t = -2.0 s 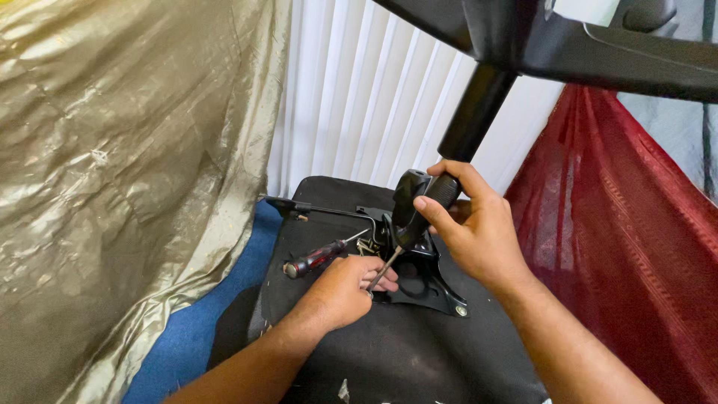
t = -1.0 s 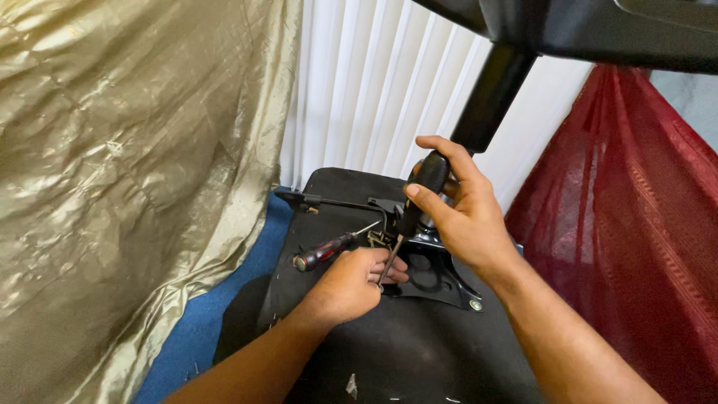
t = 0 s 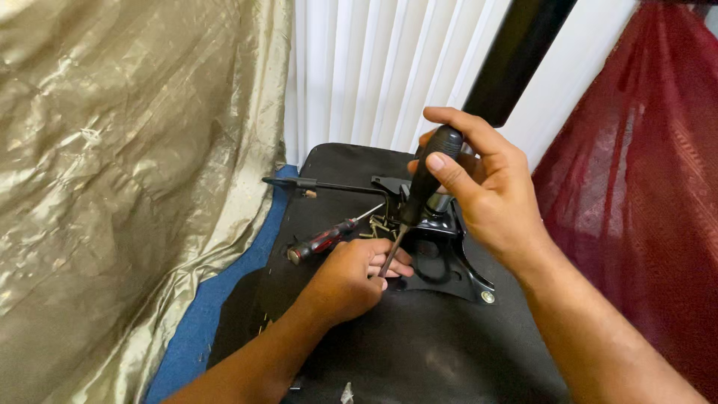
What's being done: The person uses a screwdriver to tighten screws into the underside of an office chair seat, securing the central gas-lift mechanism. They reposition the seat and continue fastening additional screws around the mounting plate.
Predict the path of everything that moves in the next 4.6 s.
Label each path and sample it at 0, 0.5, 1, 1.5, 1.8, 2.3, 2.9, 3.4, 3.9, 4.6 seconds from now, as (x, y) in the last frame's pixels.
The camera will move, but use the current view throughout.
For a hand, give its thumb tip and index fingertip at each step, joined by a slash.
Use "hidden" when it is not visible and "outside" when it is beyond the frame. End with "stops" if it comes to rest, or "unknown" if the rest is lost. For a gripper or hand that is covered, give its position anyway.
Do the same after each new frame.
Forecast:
black-handled screwdriver: (418, 196) (420, 201) (415, 202) (414, 202) (407, 202) (400, 201) (422, 210) (422, 213) (421, 207) (406, 203)
right hand: (428, 159)/(425, 116) (438, 165)/(435, 125) (421, 150)/(428, 126) (402, 161)/(417, 135) (427, 151)/(411, 124) (393, 145)/(402, 127) (422, 144)/(439, 136) (423, 169)/(437, 146) (438, 172)/(430, 130) (415, 170)/(408, 123)

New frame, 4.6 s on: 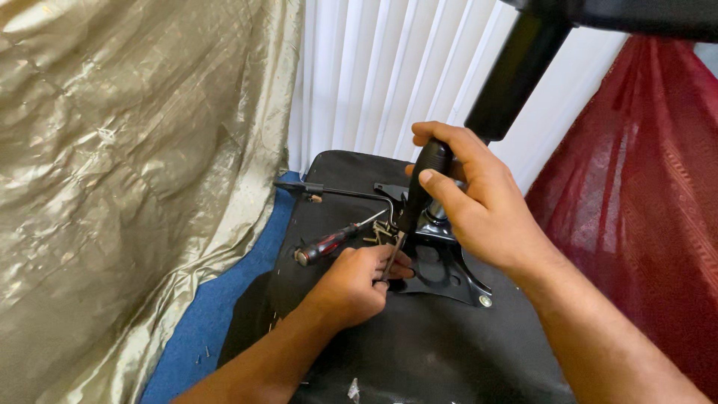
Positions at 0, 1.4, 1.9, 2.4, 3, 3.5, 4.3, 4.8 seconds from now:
black-handled screwdriver: (415, 204) (417, 205) (418, 205) (422, 207) (432, 214) (431, 218) (430, 216) (426, 218)
left hand: (379, 284)/(406, 265) (380, 283)/(408, 265) (379, 282)/(407, 265) (383, 290)/(411, 258) (409, 292)/(414, 255) (413, 274)/(421, 271) (396, 284)/(417, 270) (405, 271)/(418, 264)
right hand: (424, 173)/(417, 130) (438, 159)/(422, 132) (423, 148)/(431, 133) (422, 168)/(428, 139) (454, 173)/(451, 152) (446, 168)/(456, 155) (439, 173)/(453, 144) (438, 177)/(440, 156)

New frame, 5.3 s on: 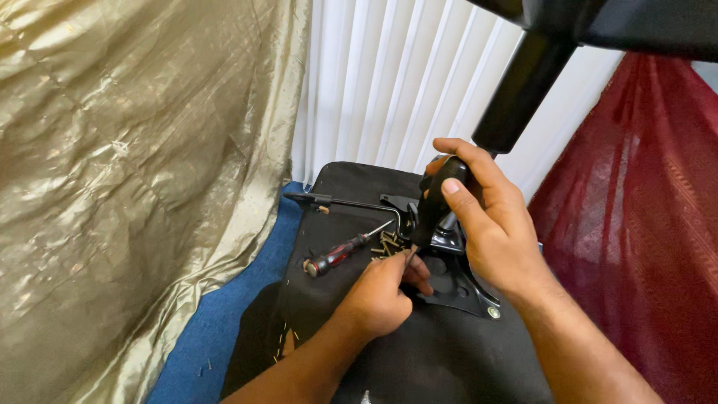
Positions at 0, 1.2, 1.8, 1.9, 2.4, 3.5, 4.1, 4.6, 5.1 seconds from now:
left hand: (405, 282)/(420, 273) (399, 294)/(421, 276) (394, 293)/(419, 275) stops
right hand: (448, 189)/(437, 151) (444, 174)/(446, 140) (452, 179)/(463, 149) (460, 178)/(454, 147) (439, 180)/(454, 161) (445, 195)/(443, 145) (450, 185)/(438, 148) (438, 185)/(447, 157) (435, 187)/(431, 154)

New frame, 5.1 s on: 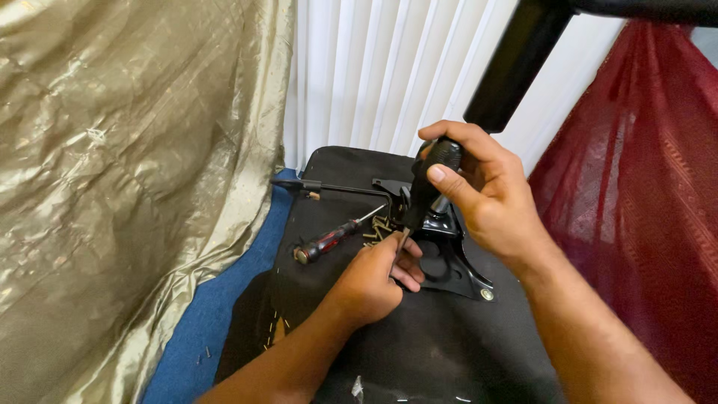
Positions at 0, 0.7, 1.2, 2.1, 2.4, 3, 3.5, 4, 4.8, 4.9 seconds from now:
right hand: (428, 171)/(423, 135) (431, 156)/(437, 140) (443, 155)/(424, 133) (422, 164)/(447, 140) (431, 173)/(434, 122) (428, 166)/(425, 127) (426, 153)/(447, 139) (436, 159)/(449, 127) (416, 164)/(442, 134) (417, 162)/(446, 136)

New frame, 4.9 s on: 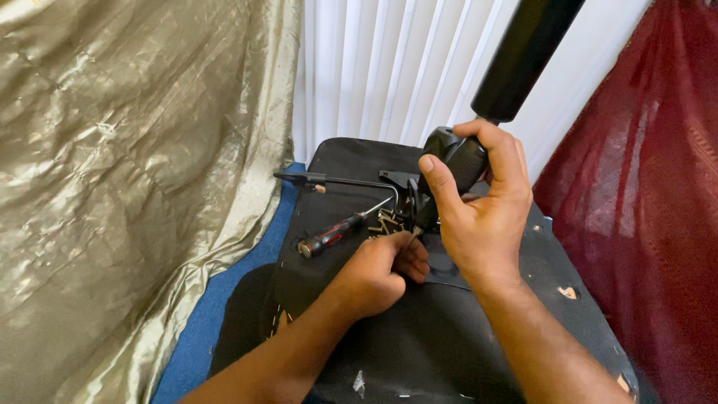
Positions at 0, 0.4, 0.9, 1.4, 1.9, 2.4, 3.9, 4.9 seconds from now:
left hand: (389, 279)/(419, 261) (391, 278)/(420, 258) (387, 279)/(418, 257) (385, 281)/(415, 246) (385, 283)/(415, 249) (384, 279)/(414, 253) (390, 277)/(420, 259) (390, 278)/(421, 261)
right hand: (428, 156)/(459, 129) (434, 159)/(436, 125) (459, 151)/(435, 121) (446, 150)/(456, 143) (412, 169)/(422, 141) (434, 190)/(420, 141) (451, 157)/(462, 126) (448, 158)/(446, 122)

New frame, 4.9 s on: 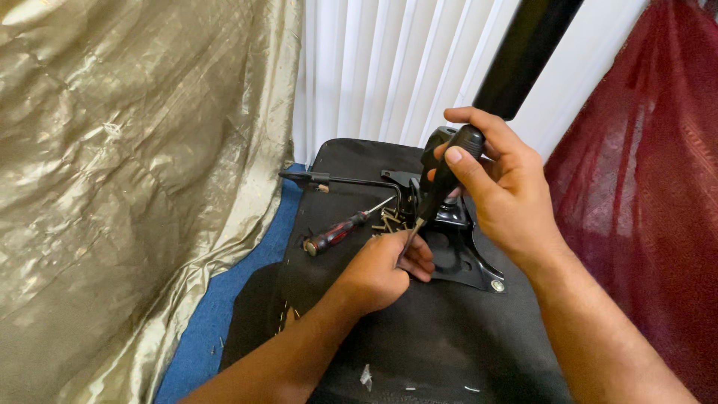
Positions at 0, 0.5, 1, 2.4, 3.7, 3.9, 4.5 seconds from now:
black-handled screwdriver: (438, 193) (431, 197) (447, 205) (490, 219) (499, 228) (497, 229) (505, 236)
left hand: (394, 275)/(424, 258) (396, 274)/(425, 257) (395, 272)/(426, 261) (398, 275)/(423, 251) (376, 239)/(384, 234) (382, 243)/(384, 235) (382, 243)/(386, 232)
right hand: (451, 154)/(449, 119) (445, 165)/(443, 121) (455, 157)/(477, 130) (500, 190)/(532, 147) (508, 202)/(539, 165) (505, 204)/(538, 166) (516, 213)/(570, 166)

